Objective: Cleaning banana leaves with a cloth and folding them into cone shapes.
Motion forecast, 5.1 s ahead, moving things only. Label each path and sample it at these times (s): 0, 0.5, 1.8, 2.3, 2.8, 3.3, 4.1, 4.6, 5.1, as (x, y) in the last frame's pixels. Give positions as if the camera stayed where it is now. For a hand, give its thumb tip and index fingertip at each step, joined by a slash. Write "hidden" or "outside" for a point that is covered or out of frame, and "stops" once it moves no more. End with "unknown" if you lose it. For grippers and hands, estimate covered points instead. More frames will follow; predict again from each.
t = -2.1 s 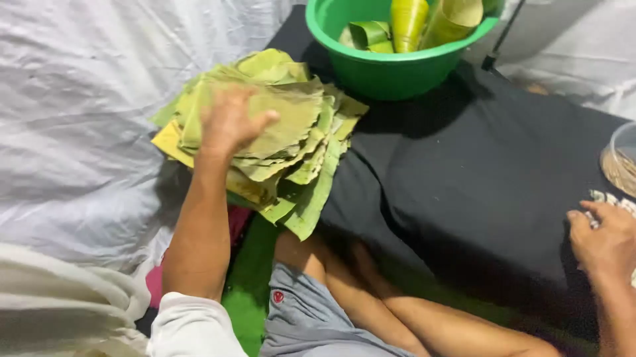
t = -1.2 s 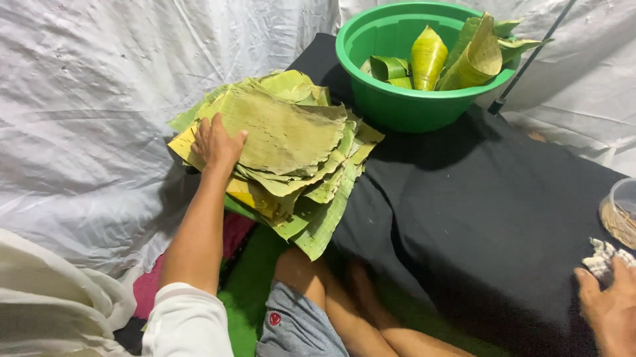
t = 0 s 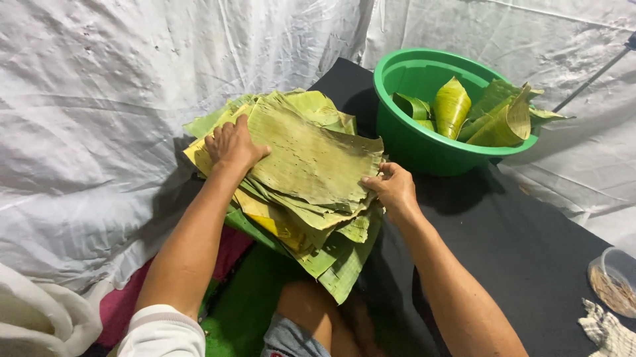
banana leaf sheet: (312, 159) (309, 156) (461, 245) (476, 263) (473, 261) (488, 271) (469, 264) (486, 274) (473, 266)
white checkered cloth: (614, 335) (614, 335) (614, 335) outside outside (519, 259) (628, 306) (506, 271) (621, 326)
left hand: (269, 146)/(245, 121) (262, 146)/(239, 125) (426, 220)/(431, 176) (425, 236)/(428, 218) (430, 243)/(436, 221) (428, 248)/(430, 225) (428, 250)/(431, 224) (430, 252)/(429, 232) (428, 250)/(433, 224)
right hand: (360, 179)/(377, 167) (366, 180)/(376, 173) (526, 282)/(535, 280) (575, 332)/(593, 324) (595, 290)/(608, 278) (446, 243)/(456, 227) (552, 278)/(565, 265) (431, 251)/(445, 237) (516, 296)/(535, 284)

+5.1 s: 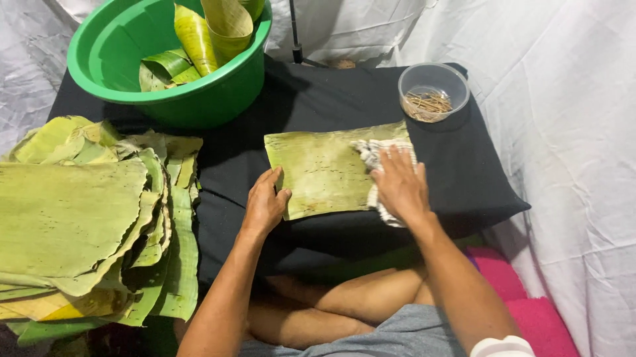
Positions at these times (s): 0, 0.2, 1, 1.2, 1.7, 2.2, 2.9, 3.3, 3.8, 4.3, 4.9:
banana leaf sheet: (338, 172) (337, 172) (342, 172) (335, 172) (355, 164) (342, 170) (343, 170) (354, 173) (345, 176) (338, 176) (360, 163)
white checkered cloth: (388, 177) (409, 176) (353, 153) (387, 150) (333, 194) (429, 171) (480, 206) (480, 206) (447, 167) (365, 170) (334, 160)
left hand: (289, 191)/(280, 165) (289, 191)/(280, 166) (300, 197)/(293, 184) (306, 206)/(291, 183) (317, 230)/(296, 190) (314, 225)/(300, 187) (289, 203)/(296, 192) (274, 152)/(273, 142) (282, 164)/(262, 128) (282, 165)/(287, 150) (276, 175)/(284, 144)
right hand: (375, 173)/(384, 152) (401, 169)/(404, 150) (341, 155)/(353, 136) (373, 148)/(382, 131) (308, 195)/(313, 174) (412, 169)/(417, 150) (428, 194)/(412, 185) (435, 122)/(436, 113) (435, 164)/(442, 148) (381, 151)/(377, 134) (308, 171)/(312, 147)

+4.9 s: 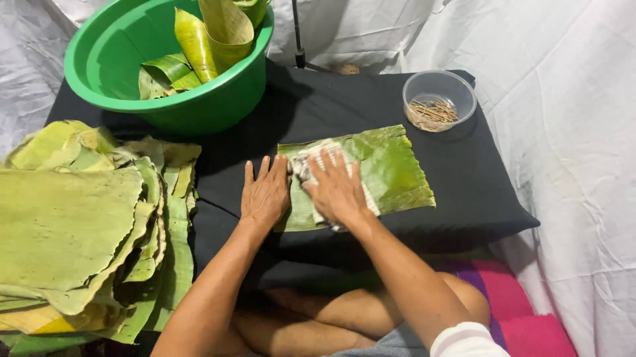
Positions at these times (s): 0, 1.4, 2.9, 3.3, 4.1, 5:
banana leaf sheet: (362, 177) (336, 186) (357, 177) (357, 176) (343, 185) (341, 182)
white checkered cloth: (333, 180) (384, 162) (316, 205) (318, 215) (465, 192) (465, 192)
left hand: (276, 188)/(285, 158) (283, 184)/(284, 164) (282, 187)/(282, 171) (283, 184)/(285, 163) (291, 174)/(288, 144) (282, 218)/(289, 213)
right hand: (308, 186)/(313, 161) (388, 149)/(388, 135) (303, 198)/(311, 175) (303, 208)/(305, 184) (388, 154)/(375, 129) (407, 205)/(399, 203)

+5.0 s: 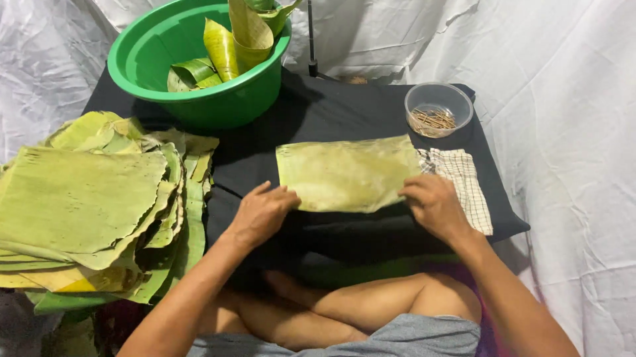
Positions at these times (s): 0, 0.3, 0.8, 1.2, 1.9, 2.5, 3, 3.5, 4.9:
banana leaf sheet: (348, 175) (350, 182) (356, 180) (356, 180) (352, 184) (344, 189) (343, 190) (343, 197) (345, 192)
left hand: (292, 204)/(298, 200) (316, 201)/(313, 190) (345, 206)/(342, 181) (345, 206)/(342, 177) (342, 195)/(339, 175) (337, 157)/(346, 158) (332, 163)/(337, 156) (325, 171)/(327, 172) (329, 202)/(328, 187)
right hand: (408, 199)/(401, 196) (409, 171)/(417, 154) (399, 157)/(404, 138) (401, 166)/(416, 136) (406, 183)/(387, 178) (385, 198)/(375, 191) (414, 191)/(393, 177) (396, 194)/(392, 194) (402, 173)/(409, 154)

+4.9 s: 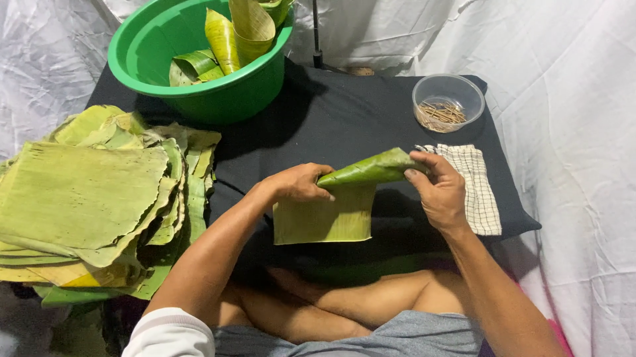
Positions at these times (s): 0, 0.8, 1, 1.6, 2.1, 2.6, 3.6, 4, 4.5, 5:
banana leaf sheet: (346, 190) (340, 142) (341, 144) (345, 158) (344, 179) (340, 183) (338, 193) (340, 191) (339, 192) (333, 193)
left hand: (329, 200)/(330, 184) (338, 154)/(325, 148) (352, 161)/(330, 144) (352, 168)/(336, 155) (347, 165)/(334, 139) (342, 146)/(317, 116) (346, 180)/(323, 137) (339, 201)/(333, 135) (344, 207)/(347, 147) (331, 185)/(322, 146)
right hand: (405, 173)/(414, 153) (354, 176)/(354, 155) (342, 174)/(354, 151) (340, 196)/(361, 164) (331, 207)/(349, 172) (331, 208)/(348, 172) (333, 228)/(349, 173) (343, 233)/(351, 175) (334, 228)/(348, 170) (345, 226)/(347, 179)

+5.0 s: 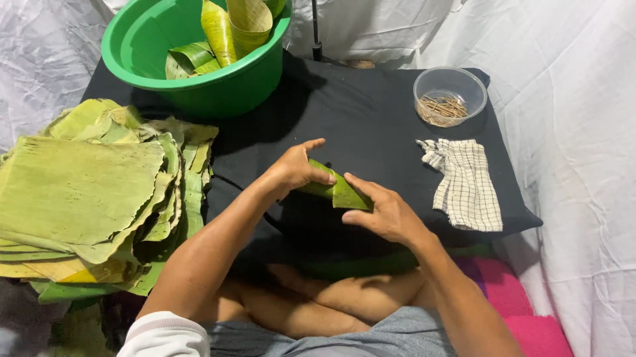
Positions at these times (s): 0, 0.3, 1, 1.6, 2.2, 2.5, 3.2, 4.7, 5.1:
banana leaf sheet: (334, 189) (331, 185) (338, 185) (390, 146) (402, 135) (398, 135) (403, 136) (386, 141) (386, 140)
left hand: (331, 181)/(322, 142) (334, 179)/(322, 146) (334, 183)/(321, 147) (386, 149)/(377, 128) (399, 138)/(392, 122) (399, 136)/(391, 122) (404, 138)/(395, 125) (391, 143)/(387, 131) (389, 143)/(382, 129)
right hand: (345, 223)/(348, 176) (349, 205)/(348, 177) (355, 202)/(352, 177) (453, 118)/(451, 112) (436, 106)/(430, 107) (441, 104)/(436, 104) (433, 104)/(431, 103) (429, 99)/(429, 98) (437, 87)/(435, 82)

